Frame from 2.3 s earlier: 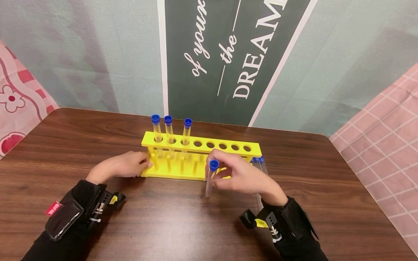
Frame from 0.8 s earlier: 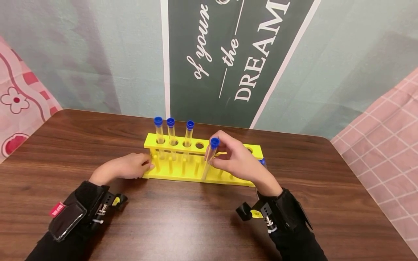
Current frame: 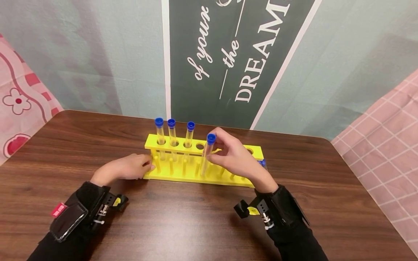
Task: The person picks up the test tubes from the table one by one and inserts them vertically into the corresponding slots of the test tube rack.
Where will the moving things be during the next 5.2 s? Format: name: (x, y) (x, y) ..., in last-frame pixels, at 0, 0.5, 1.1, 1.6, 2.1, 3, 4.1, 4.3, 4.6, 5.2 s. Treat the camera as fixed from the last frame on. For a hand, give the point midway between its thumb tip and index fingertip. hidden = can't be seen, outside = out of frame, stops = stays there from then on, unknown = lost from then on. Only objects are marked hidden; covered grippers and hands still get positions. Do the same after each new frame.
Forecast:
clear test tube with blue cap: (206, 153) (205, 147) (204, 138) (206, 131) (206, 131) (207, 122) (203, 139) (203, 141) (202, 144) (202, 146)
right hand: (210, 153) (209, 150) (208, 145) (207, 135) (210, 127) (211, 116) (208, 133) (208, 135) (208, 138) (209, 139)

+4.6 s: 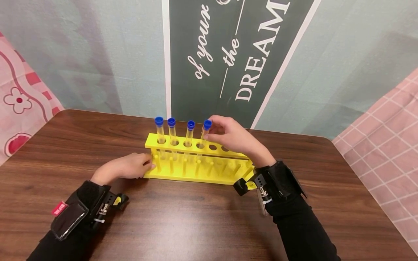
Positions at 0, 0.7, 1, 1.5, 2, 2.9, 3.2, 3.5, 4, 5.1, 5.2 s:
right hand: (209, 136) (209, 138) (210, 138) (217, 141) (227, 149) (255, 157) (262, 156) (268, 156) (272, 161) (271, 168) (271, 169)

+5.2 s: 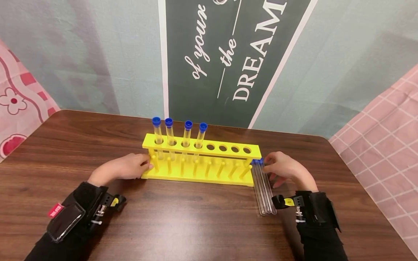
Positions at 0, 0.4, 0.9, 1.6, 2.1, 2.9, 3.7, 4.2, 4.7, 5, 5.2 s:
clear test tube with blue cap: (268, 186) (268, 186) (268, 187) (270, 186) (270, 187) (273, 185) (276, 184) (276, 181) (275, 178) (273, 176) (269, 176)
right hand: (268, 169) (268, 169) (268, 170) (268, 171) (268, 172) (271, 170) (274, 167) (276, 163) (276, 160) (273, 158) (270, 158)

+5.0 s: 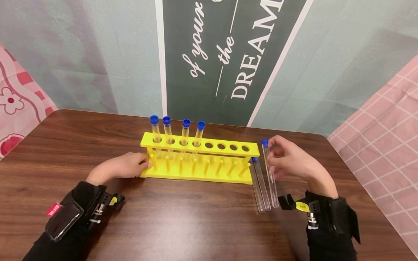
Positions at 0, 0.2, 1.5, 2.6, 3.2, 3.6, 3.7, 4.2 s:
clear test tube with blue cap: (270, 173) (267, 173) (237, 170) (224, 170) stops
right hand: (271, 156) (268, 156) (242, 161) (228, 165) stops

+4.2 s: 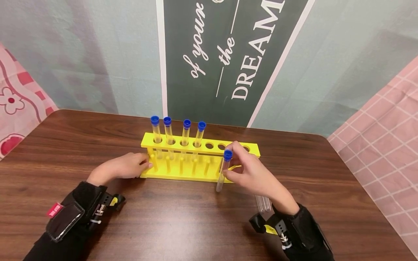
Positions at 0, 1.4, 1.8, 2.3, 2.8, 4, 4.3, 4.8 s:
clear test tube with blue cap: (223, 171) (217, 154) (217, 146) (215, 133) (216, 122) (213, 133) (212, 138) (212, 142)
right hand: (228, 167) (221, 148) (222, 138) (221, 123) (222, 112) (218, 127) (217, 133) (217, 137)

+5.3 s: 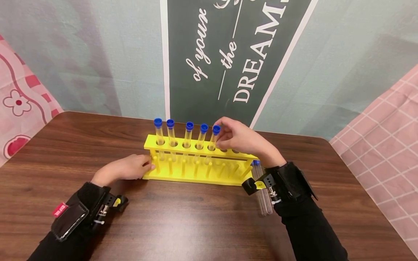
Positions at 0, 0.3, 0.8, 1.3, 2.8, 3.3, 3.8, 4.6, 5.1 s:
clear test tube with blue cap: (265, 194) (265, 194) (265, 194) (265, 194) (265, 194) (265, 194) (265, 187) stops
right hand: (219, 138) (222, 140) (238, 145) (261, 152) (264, 170) stops

